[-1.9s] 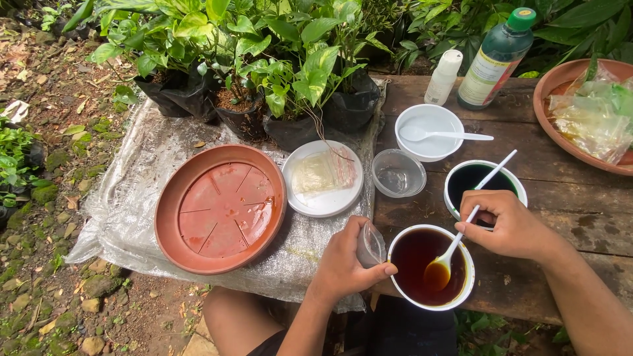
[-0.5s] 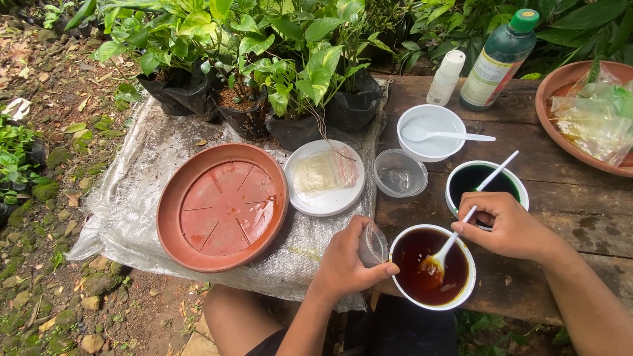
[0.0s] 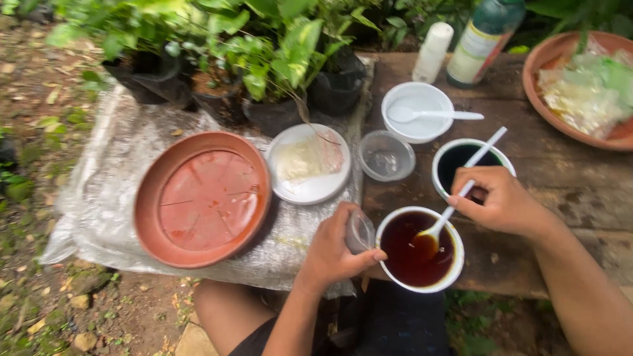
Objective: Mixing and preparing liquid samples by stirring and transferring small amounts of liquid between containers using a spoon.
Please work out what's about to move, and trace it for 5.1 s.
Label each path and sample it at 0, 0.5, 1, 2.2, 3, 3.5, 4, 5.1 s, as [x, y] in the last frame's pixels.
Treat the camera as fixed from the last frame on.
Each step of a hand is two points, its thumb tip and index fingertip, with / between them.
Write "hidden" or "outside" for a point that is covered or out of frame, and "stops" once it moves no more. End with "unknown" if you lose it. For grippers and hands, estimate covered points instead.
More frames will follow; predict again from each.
white plastic spoon: [444, 218] [445, 220] [440, 215] [439, 216] [438, 226] [443, 219] [432, 217] [428, 222]
right hand: [447, 199]/[458, 205] [450, 200]/[453, 206] [450, 197]/[449, 204] [445, 197]/[453, 204] [440, 206]/[451, 210] [445, 198]/[454, 203] [439, 199]/[448, 206] [434, 205]/[444, 210]

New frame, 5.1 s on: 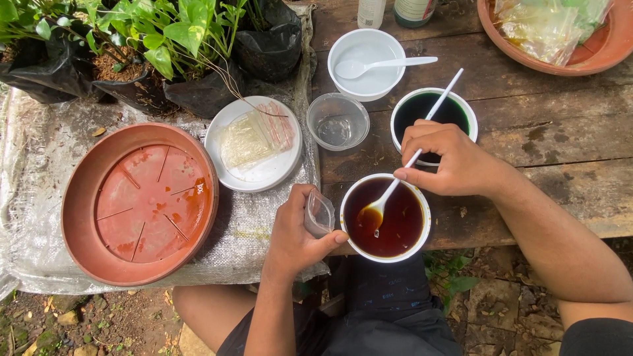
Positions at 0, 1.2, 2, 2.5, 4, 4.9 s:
white plastic spoon: [392, 189] [389, 189] [402, 185] [396, 183] [390, 193] [405, 183]
right hand: [396, 169]/[407, 173] [394, 172]/[404, 175] [402, 163]/[419, 166] [398, 162]/[417, 166] [393, 171]/[411, 178] [403, 160]/[424, 166]

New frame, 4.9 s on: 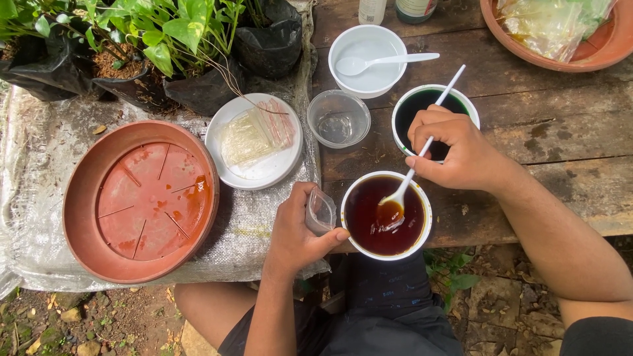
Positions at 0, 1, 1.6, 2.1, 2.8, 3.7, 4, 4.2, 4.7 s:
white plastic spoon: [407, 181] [394, 192] [394, 192] [403, 197] [395, 193] [407, 182] [392, 189] [402, 178] [394, 175]
right hand: [405, 158]/[426, 164] [394, 171]/[411, 177] [393, 171]/[412, 178] [396, 173]/[419, 176] [393, 173]/[419, 179] [404, 159]/[428, 165] [393, 170]/[413, 173] [402, 153]/[424, 163] [396, 156]/[415, 164]

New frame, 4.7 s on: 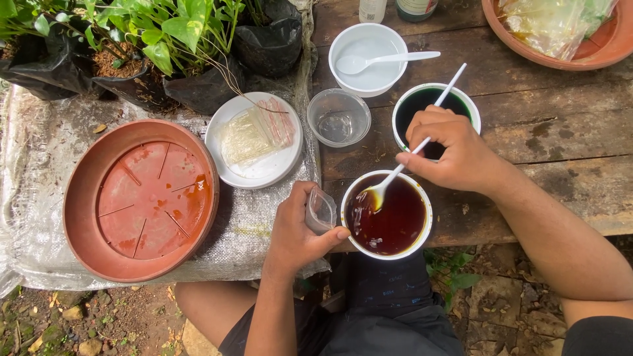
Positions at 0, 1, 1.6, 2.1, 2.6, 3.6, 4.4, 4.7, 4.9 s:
white plastic spoon: [395, 173] [397, 191] [399, 192] [408, 184] [409, 183] [406, 176] [397, 193] [398, 177] [398, 178]
right hand: [397, 154]/[416, 163] [393, 168]/[413, 175] [395, 165]/[419, 173] [403, 157]/[425, 166] [404, 155]/[426, 164] [404, 149]/[425, 158] [394, 169]/[418, 175] [401, 152]/[420, 161] [400, 153]/[410, 158]

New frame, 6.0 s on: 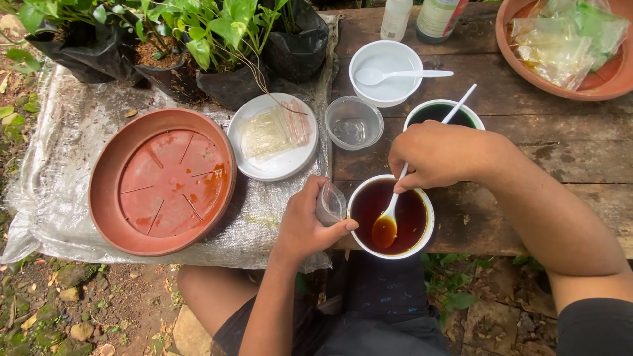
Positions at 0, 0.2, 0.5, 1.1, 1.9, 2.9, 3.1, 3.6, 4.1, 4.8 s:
white plastic spoon: [394, 202] [392, 204] [389, 206] [394, 195] [411, 170] [392, 185] [387, 194] [365, 209] [368, 213] [417, 172]
small clear plastic zip bag: [330, 205] [330, 204] [330, 204] [330, 207] [343, 224] [354, 218] [357, 218] [363, 219] [354, 214] [331, 211]
left hand: [358, 225]/[328, 194] [358, 225]/[328, 193] [358, 225]/[329, 193] [358, 226]/[329, 191] [373, 247]/[341, 207] [398, 238]/[348, 206] [399, 233]/[349, 201] [389, 232]/[354, 198] [387, 225]/[343, 195] [358, 226]/[334, 193]
right hand: [392, 189]/[401, 181] [386, 199]/[392, 184] [390, 198]/[397, 189] [394, 184]/[405, 179] [423, 159]/[424, 159] [407, 178]/[404, 173] [399, 190]/[405, 184] [369, 215]/[389, 216] [397, 201]/[402, 223] [437, 161]/[438, 159]

